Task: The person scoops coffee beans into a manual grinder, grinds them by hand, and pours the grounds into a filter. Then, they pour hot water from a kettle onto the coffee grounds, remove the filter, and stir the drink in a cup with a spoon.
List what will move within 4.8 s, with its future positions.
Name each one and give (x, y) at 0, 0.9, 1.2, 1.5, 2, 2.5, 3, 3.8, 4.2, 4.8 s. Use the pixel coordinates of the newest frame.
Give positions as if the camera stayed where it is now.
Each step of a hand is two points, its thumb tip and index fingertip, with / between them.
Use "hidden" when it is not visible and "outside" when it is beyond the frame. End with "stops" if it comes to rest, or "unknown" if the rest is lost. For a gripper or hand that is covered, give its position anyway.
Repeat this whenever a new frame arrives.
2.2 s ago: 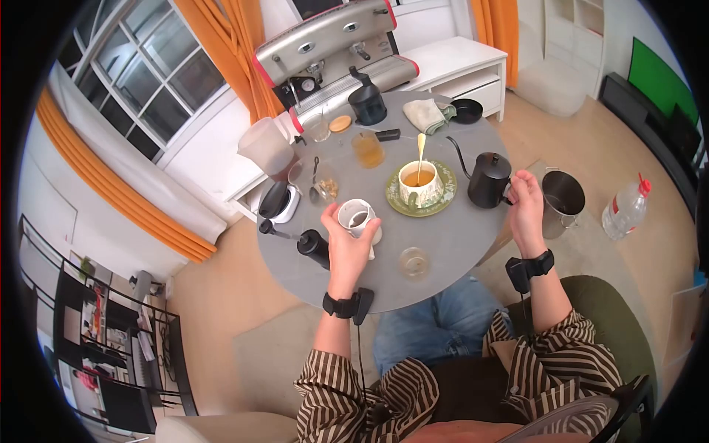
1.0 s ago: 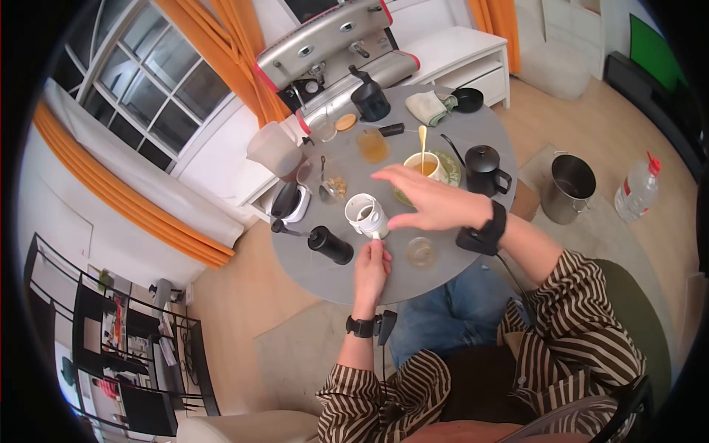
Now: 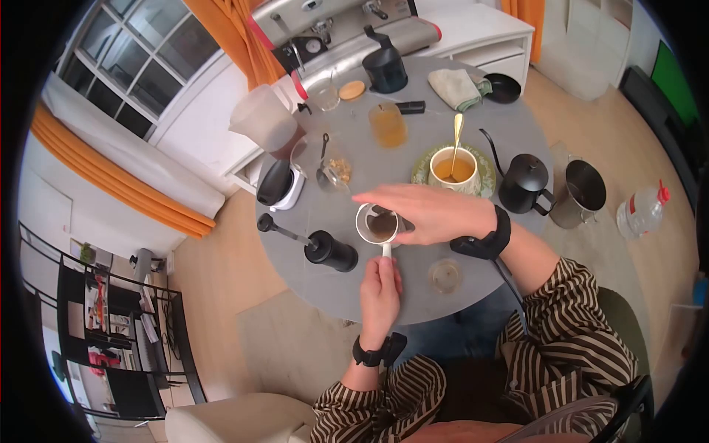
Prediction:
white coffee filter dripper: (378, 221) (381, 214) (379, 215) (379, 216) (399, 219) (415, 231) (377, 222) (371, 99) (375, 102) (379, 105)
small white pitcher with straight handle: (385, 245) (385, 245) (385, 246) (385, 245) (384, 251) (377, 227) (387, 247) (386, 234) stops
right hand: (397, 238)/(361, 200) (393, 236)/(368, 185) (393, 237)/(369, 186) (391, 236)/(370, 188) (413, 243)/(388, 182) (430, 255)/(406, 192) (387, 244)/(368, 198) (369, 109)/(371, 74) (375, 116)/(378, 78) (462, 138)/(462, 112)

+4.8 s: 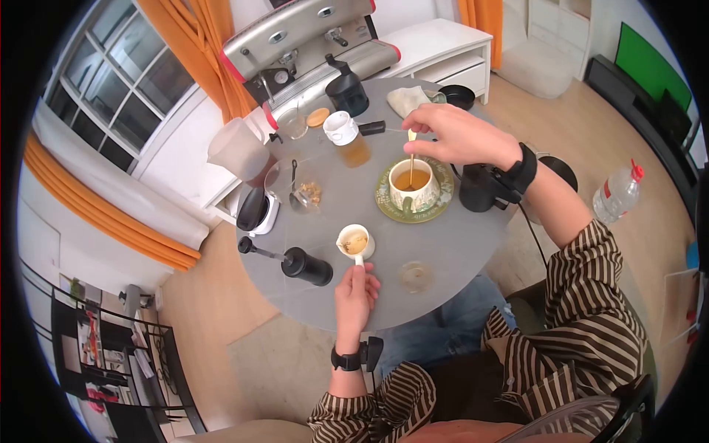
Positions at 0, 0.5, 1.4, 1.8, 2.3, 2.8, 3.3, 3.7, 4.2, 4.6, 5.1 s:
small white pitcher with straight handle: (356, 243) (352, 237) (378, 172) (385, 166) (369, 176) (348, 241) stops
gold spoon: (412, 161) (415, 163) (429, 168) (428, 166) (431, 160) (429, 163) (427, 169) stops
left hand: (358, 266)/(372, 268) (356, 262)/(369, 265) (377, 198)/(372, 199) (381, 197)/(374, 196) (364, 204)/(371, 212) (345, 263)/(358, 270) (343, 268)/(354, 273) (375, 279)/(365, 273) (409, 204)/(403, 210) (407, 197)/(411, 210) (407, 198)/(413, 210)
right hand: (409, 148)/(410, 125) (419, 145)/(412, 133) (440, 145)/(435, 142) (440, 148)/(435, 144) (441, 144)/(437, 141) (443, 145)/(434, 143) (438, 151)/(431, 149) (430, 154)/(425, 151) (436, 150)/(429, 146) stops

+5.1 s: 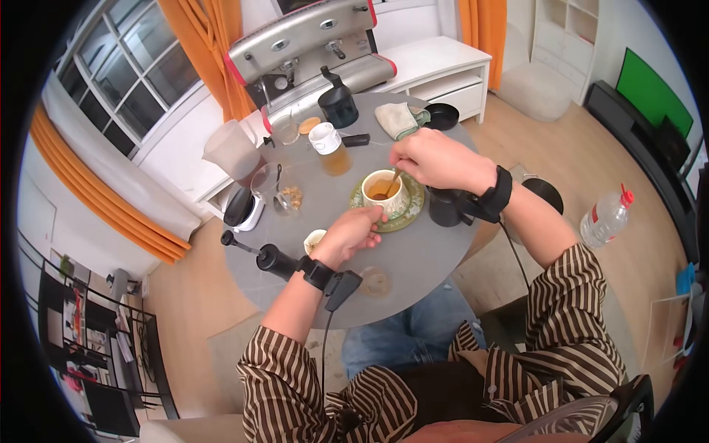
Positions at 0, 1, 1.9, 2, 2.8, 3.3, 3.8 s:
gold spoon: (393, 181) (392, 180) (390, 219) (388, 236) (389, 326) (403, 329) (418, 217)
green patterned ceramic cup: (384, 193) (384, 191) (370, 243) (370, 262) (372, 347) (385, 349) (388, 246)
left hand: (380, 207)/(385, 219) (378, 200)/(384, 214) (337, 268)/(351, 297) (333, 289)/(352, 317) (314, 387)/(347, 383) (326, 395)/(357, 386) (347, 270)/(367, 293)
right hand: (406, 163)/(401, 160) (408, 163)/(402, 161) (409, 204)/(400, 195) (408, 224)/(398, 210) (412, 322)/(417, 322) (419, 326)/(435, 319) (637, 280)/(592, 168)

